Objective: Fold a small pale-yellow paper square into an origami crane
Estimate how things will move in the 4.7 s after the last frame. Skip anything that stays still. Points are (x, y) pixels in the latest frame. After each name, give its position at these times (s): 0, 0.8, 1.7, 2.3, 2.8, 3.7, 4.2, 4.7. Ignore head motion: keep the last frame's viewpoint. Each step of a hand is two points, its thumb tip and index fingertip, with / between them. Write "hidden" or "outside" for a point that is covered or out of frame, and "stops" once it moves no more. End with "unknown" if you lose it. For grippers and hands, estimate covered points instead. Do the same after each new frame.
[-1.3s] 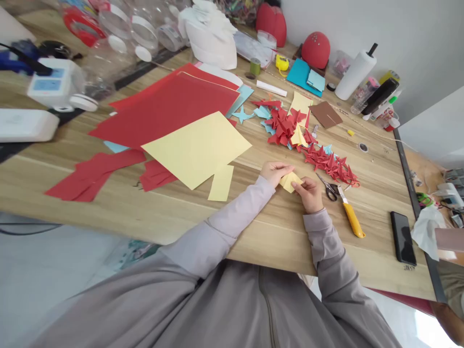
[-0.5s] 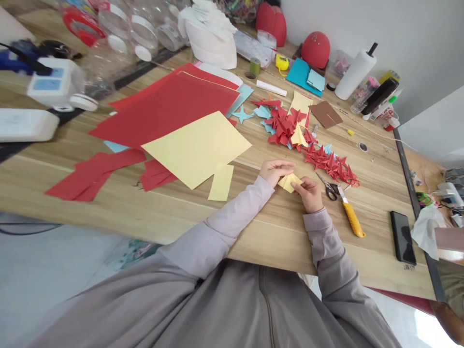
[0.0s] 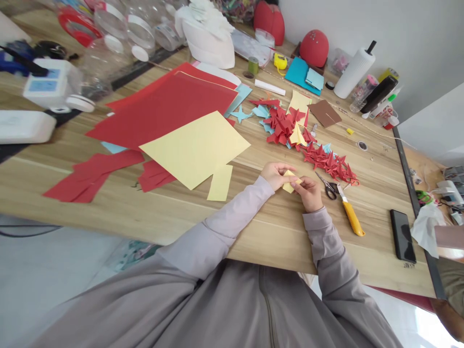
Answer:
small pale-yellow folded paper: (289, 182) (290, 183) (290, 183) (291, 184) (292, 180) (296, 187) stops
right hand: (291, 183)/(295, 188) (291, 184)/(295, 189) (295, 180)/(294, 186) (295, 181)/(294, 184) (300, 176)/(299, 185) (302, 176)/(302, 186) (304, 174)/(305, 185) (299, 177)/(302, 187)

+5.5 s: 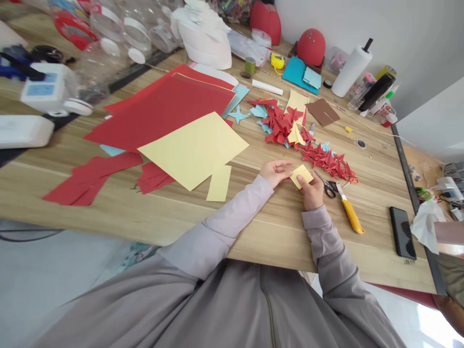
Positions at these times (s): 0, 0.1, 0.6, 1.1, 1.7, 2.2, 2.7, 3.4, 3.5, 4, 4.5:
small pale-yellow folded paper: (301, 176) (302, 176) (300, 180) (300, 183) (299, 175) (301, 180) (303, 181) (297, 187) (297, 187) (300, 184) (300, 176)
left hand: (296, 173)/(295, 164) (298, 176)/(296, 166) (301, 185)/(299, 173) (301, 193)/(300, 180) (301, 184)/(299, 175) (302, 192)/(300, 182) (303, 186)/(298, 177) (300, 184)/(296, 175) (300, 184)/(296, 175) (300, 186)/(300, 173) (300, 182)/(297, 170)
right hand: (299, 175)/(300, 176) (298, 176)/(300, 177) (306, 171)/(300, 179) (302, 174)/(303, 184) (307, 171)/(305, 182) (295, 178)/(300, 181) (298, 177)/(300, 184) (299, 175)/(300, 184) (299, 175)/(300, 184) (305, 173)/(307, 184) (303, 172)/(301, 175)

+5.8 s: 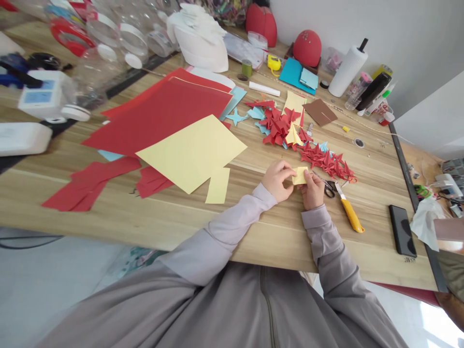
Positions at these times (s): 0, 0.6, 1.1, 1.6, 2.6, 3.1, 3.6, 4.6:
left hand: (291, 183)/(296, 177) (292, 171)/(293, 170) (292, 178)/(293, 162) (296, 176)/(298, 172) (293, 173)/(292, 165) (293, 174)/(294, 168) (295, 177)/(291, 163) (300, 182)/(296, 179)
right hand: (305, 171)/(304, 181) (307, 171)/(304, 176) (305, 172)/(302, 177) (306, 172)/(303, 177) (296, 180)/(297, 174) (297, 176)/(299, 176) (300, 175)/(306, 176) (302, 173)/(307, 175)

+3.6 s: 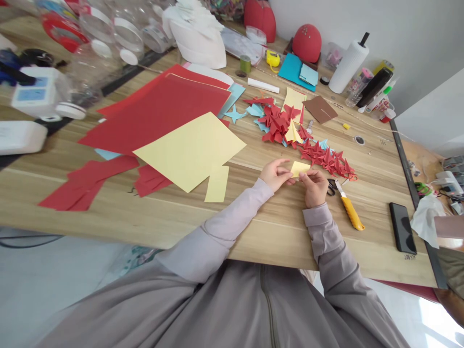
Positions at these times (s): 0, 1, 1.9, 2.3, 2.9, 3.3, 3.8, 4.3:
left hand: (295, 175)/(291, 161) (300, 180)/(296, 177) (302, 182)/(297, 182) (302, 184)/(295, 184) (298, 184)/(292, 184) (304, 182)/(298, 185) stops

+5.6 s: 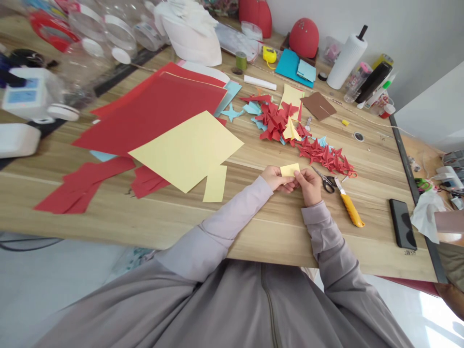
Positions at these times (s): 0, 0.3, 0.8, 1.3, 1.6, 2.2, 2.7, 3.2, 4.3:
small pale-yellow folded paper: (289, 170) (290, 171) (292, 171) (294, 172) (297, 172) stops

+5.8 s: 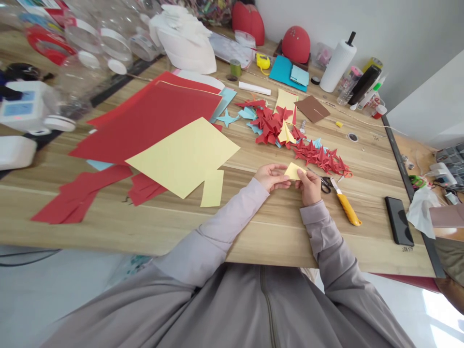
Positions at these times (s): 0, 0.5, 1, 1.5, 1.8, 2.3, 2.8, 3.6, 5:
small pale-yellow folded paper: (294, 171) (289, 172) (287, 171) (288, 174) (285, 175) (285, 175) (285, 179) stops
left hand: (292, 178)/(288, 169) (282, 165)/(277, 161) (287, 169)/(280, 166) (287, 170)/(282, 168) (286, 167)/(281, 165) (286, 166)/(284, 165) (288, 170)/(286, 169) (290, 170)/(286, 169) (291, 174)/(286, 169)
right hand: (299, 170)/(299, 182) (289, 175)/(293, 185) (293, 172)/(296, 174) (292, 175)/(291, 167) (289, 178)/(286, 171) (289, 177)/(290, 165) (287, 177)/(287, 176) stops

